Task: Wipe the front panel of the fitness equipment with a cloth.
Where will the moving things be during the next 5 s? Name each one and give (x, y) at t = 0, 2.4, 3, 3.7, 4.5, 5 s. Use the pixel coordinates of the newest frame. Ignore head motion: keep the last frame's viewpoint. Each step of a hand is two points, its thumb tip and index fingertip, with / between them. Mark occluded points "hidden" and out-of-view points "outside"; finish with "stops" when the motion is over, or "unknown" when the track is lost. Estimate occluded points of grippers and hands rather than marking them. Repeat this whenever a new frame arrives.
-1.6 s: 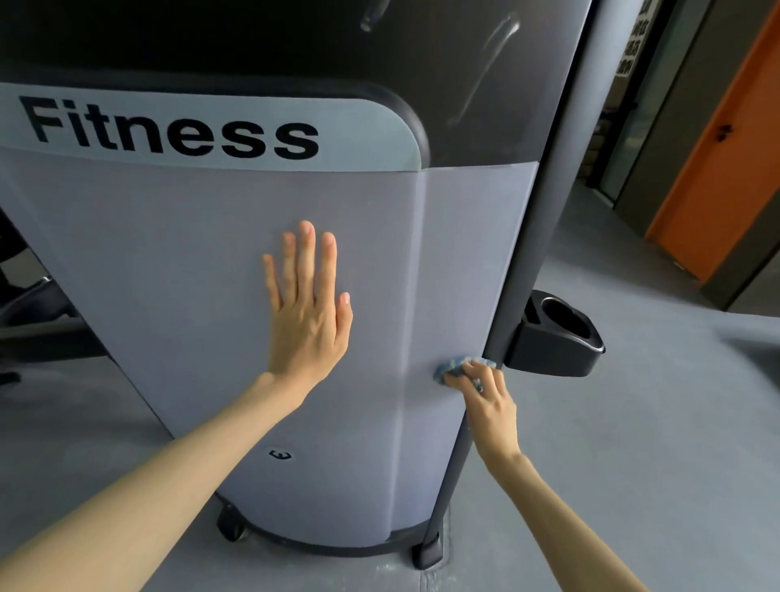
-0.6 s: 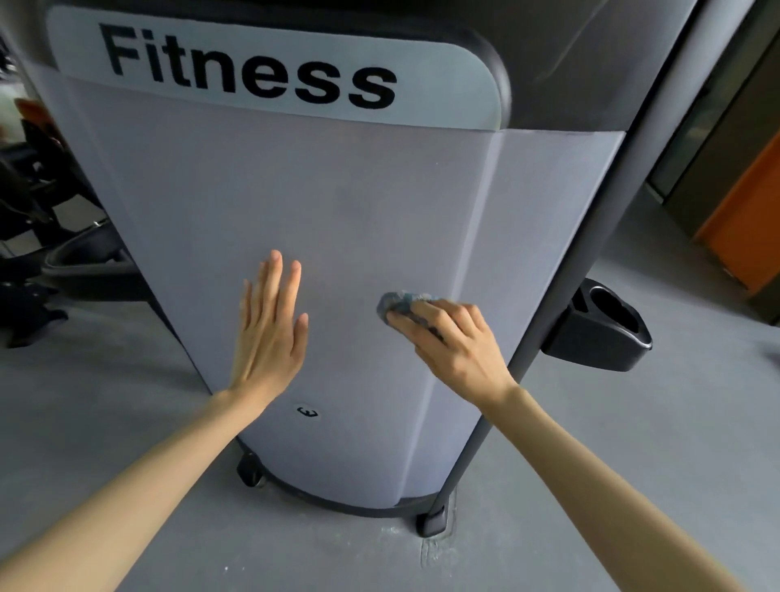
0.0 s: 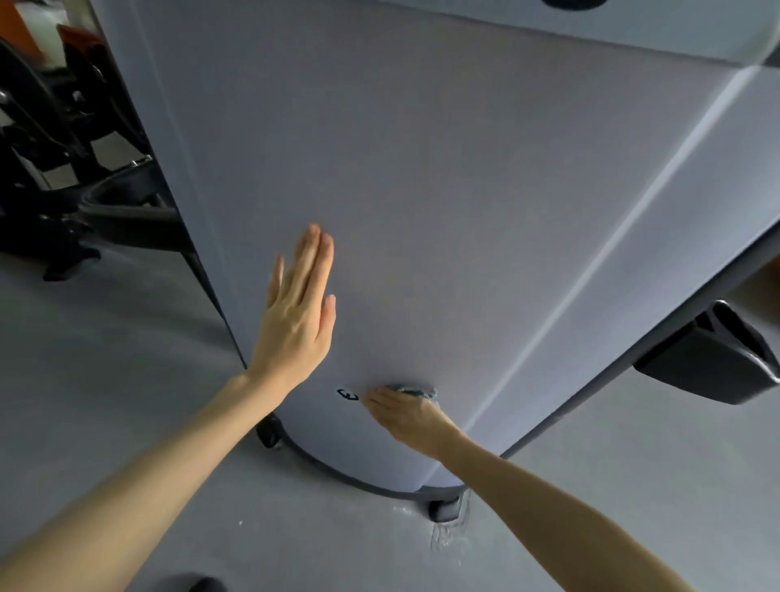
blue cleaning cloth: (412, 393) (574, 377) (582, 366) (507, 392) (482, 406) (449, 380)
left hand: (324, 290)/(316, 234) (435, 328)/(473, 290) (435, 333)/(474, 288) (434, 338)/(473, 290) (391, 312)/(404, 255) (361, 305)/(373, 247)
right hand: (405, 425)/(383, 410) (553, 375)/(605, 376) (569, 375)/(606, 351) (514, 400)/(493, 385) (478, 445)/(463, 440) (439, 399)/(422, 393)

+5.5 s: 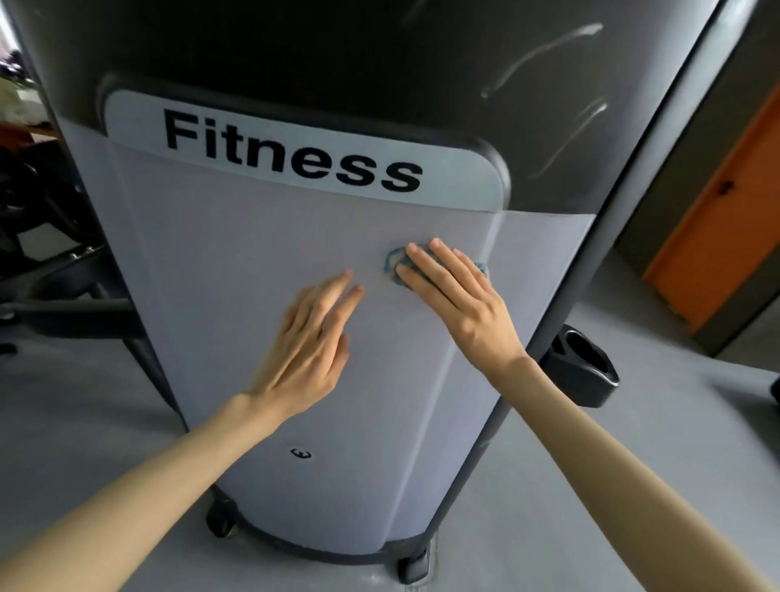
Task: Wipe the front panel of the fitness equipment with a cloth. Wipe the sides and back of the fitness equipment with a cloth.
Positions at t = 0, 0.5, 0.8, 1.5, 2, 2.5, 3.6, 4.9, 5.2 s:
blue cleaning cloth: (420, 264) (576, 287) (690, 285) (680, 236) (592, 194) (476, 185) (237, 134) (236, 128) (308, 154)
left hand: (339, 329)/(352, 285) (504, 314)/(537, 272) (634, 309)/(680, 271) (656, 257)/(673, 225) (575, 205)/(585, 178) (474, 203)/(467, 176) (304, 206)/(289, 163) (329, 193)/(310, 156) (366, 185)/(357, 142)
right hand: (446, 278)/(414, 258) (611, 319)/(584, 283) (728, 319)/(702, 280) (699, 255)/(690, 231) (605, 205)/(599, 189) (485, 195)/(481, 180) (242, 142)/(230, 118) (247, 140)/(226, 115) (298, 158)/(315, 139)

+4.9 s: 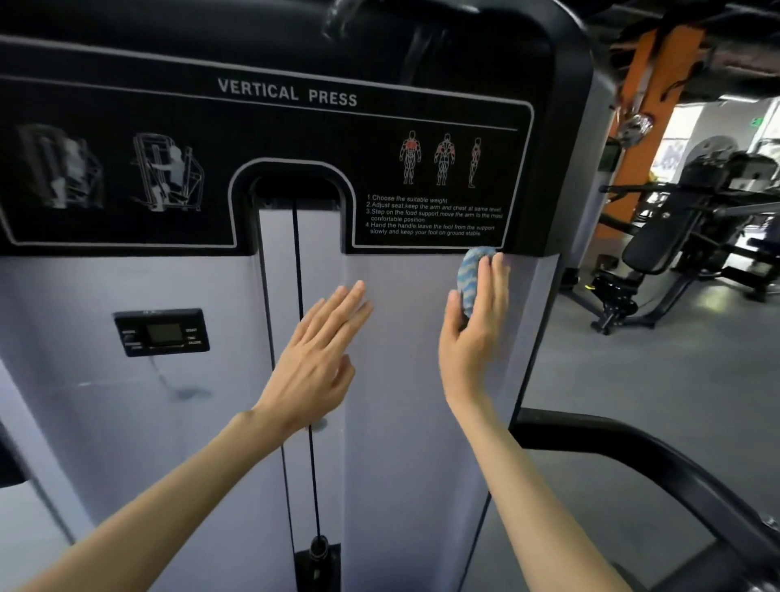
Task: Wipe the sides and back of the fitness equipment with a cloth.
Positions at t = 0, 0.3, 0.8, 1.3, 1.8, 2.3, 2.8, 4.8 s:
blue cleaning cloth: (475, 278) (367, 291) (370, 363) (382, 346) (360, 301) (424, 289) (388, 286) (529, 288)
left hand: (342, 352)/(367, 296) (278, 330)/(292, 266) (261, 331)/(271, 269) (260, 331)/(272, 271) (261, 333)/(272, 270) (334, 326)/(341, 263) (356, 318)/(349, 264) (368, 323)/(348, 267)
right hand: (460, 291)/(486, 262) (379, 294)/(358, 270) (358, 377)/(337, 373) (351, 370)/(336, 358) (371, 306)/(335, 291) (438, 299)/(435, 268) (396, 299)/(395, 267) (514, 292)/(550, 288)

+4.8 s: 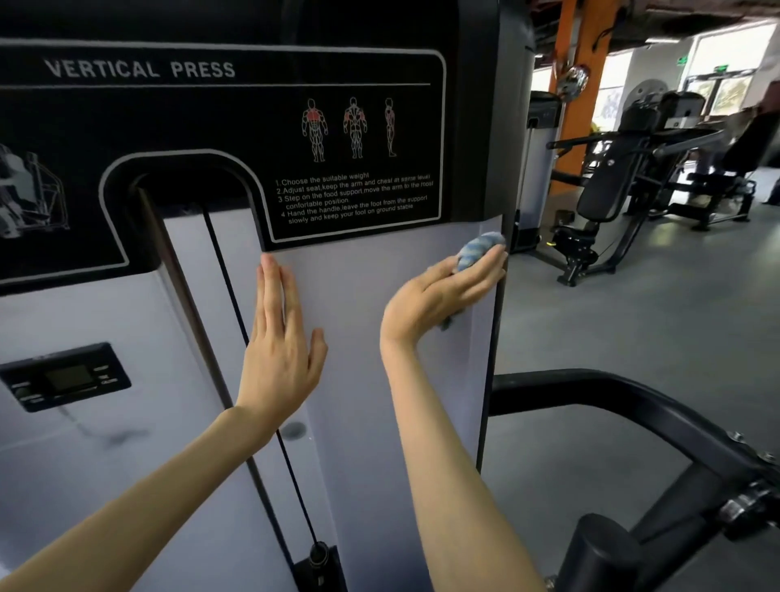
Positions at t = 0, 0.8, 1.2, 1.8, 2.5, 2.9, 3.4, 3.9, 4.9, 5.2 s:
blue cleaning cloth: (477, 256) (451, 336) (440, 259) (289, 283) (338, 380) (286, 320) (298, 278) (327, 256) (382, 313) (424, 311)
left hand: (313, 322)/(277, 265) (314, 329)/(281, 266) (301, 327)/(281, 265) (202, 345)/(171, 284) (195, 347)/(169, 286) (196, 346)/(169, 285) (200, 350)/(169, 287) (243, 340)/(212, 278) (316, 332)/(290, 277) (316, 332)/(290, 278)
right hand: (461, 263)/(498, 253) (458, 358)/(456, 319) (440, 283)/(451, 246) (298, 299)/(266, 269) (313, 396)/(297, 394) (306, 318)/(270, 317) (310, 281)/(270, 275) (353, 255)/(323, 234) (400, 304)/(374, 304) (431, 318)/(411, 304)

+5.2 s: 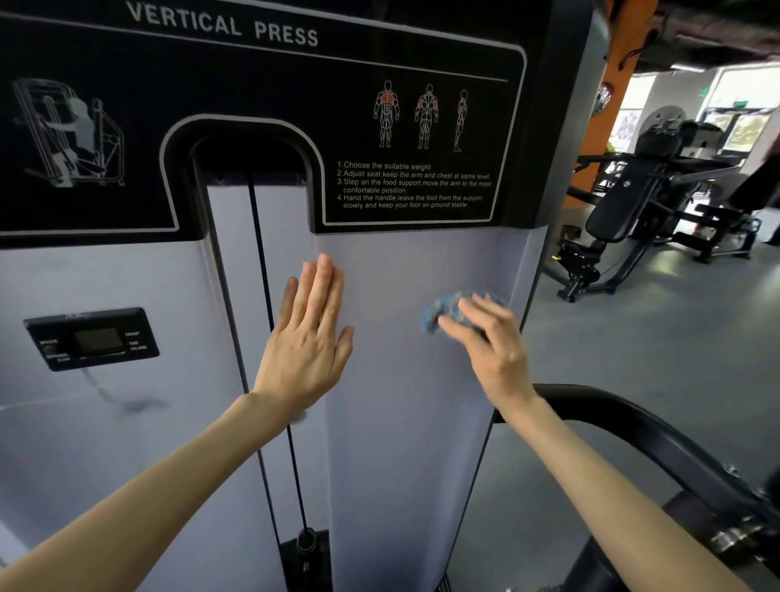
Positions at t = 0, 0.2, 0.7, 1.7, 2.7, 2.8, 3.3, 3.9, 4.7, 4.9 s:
blue cleaning cloth: (456, 312) (463, 360) (469, 330) (358, 248) (145, 289) (90, 295) (153, 304) outside outside outside
left hand: (348, 322)/(333, 264) (347, 322)/(332, 265) (346, 323)/(330, 264) (281, 338)/(269, 275) (66, 362)/(25, 284) (9, 360)/outside outside outside outside outside
right hand: (460, 320)/(446, 304) (461, 364)/(441, 360) (464, 338)/(453, 320) (387, 255)/(359, 237) (164, 297)/(130, 273) (119, 300)/(76, 279) (177, 296)/(150, 284) outside outside outside

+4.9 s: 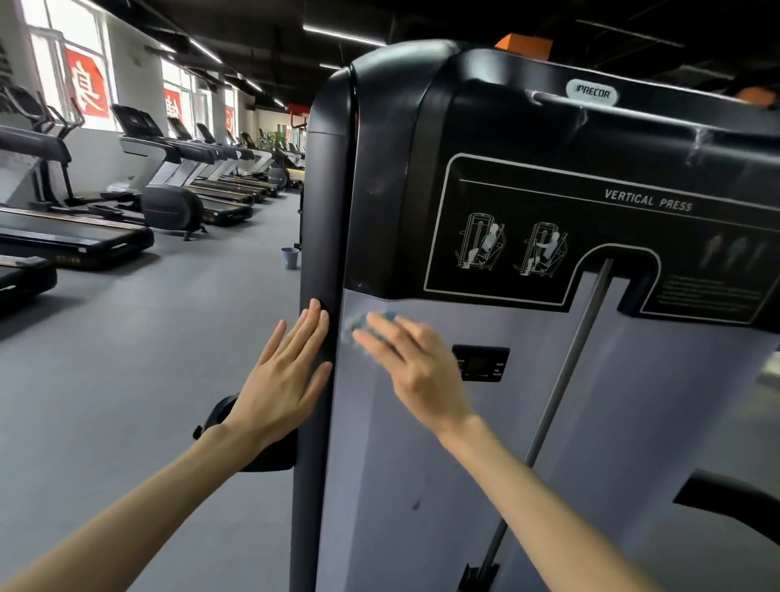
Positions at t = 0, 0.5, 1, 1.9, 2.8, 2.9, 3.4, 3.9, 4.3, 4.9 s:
blue cleaning cloth: (366, 327) (494, 325) (499, 342) (521, 366) (408, 399) (397, 396) (408, 396) (363, 317) (342, 390) (377, 429)
left hand: (328, 360)/(323, 311) (373, 382)/(325, 315) (383, 389)/(326, 316) (383, 392)/(328, 319) (369, 390)/(327, 317) (360, 389)/(327, 316) (338, 382)/(327, 315) (322, 364)/(323, 314) (333, 425)/(305, 360) (370, 481)/(317, 424)
right hand: (391, 332)/(366, 323) (507, 348)/(497, 317) (517, 360)/(502, 338) (523, 394)/(519, 364) (408, 417)/(410, 384) (398, 417)/(398, 382) (413, 413)/(401, 394) (371, 328)/(360, 299) (357, 385)/(336, 374) (379, 431)/(367, 424)

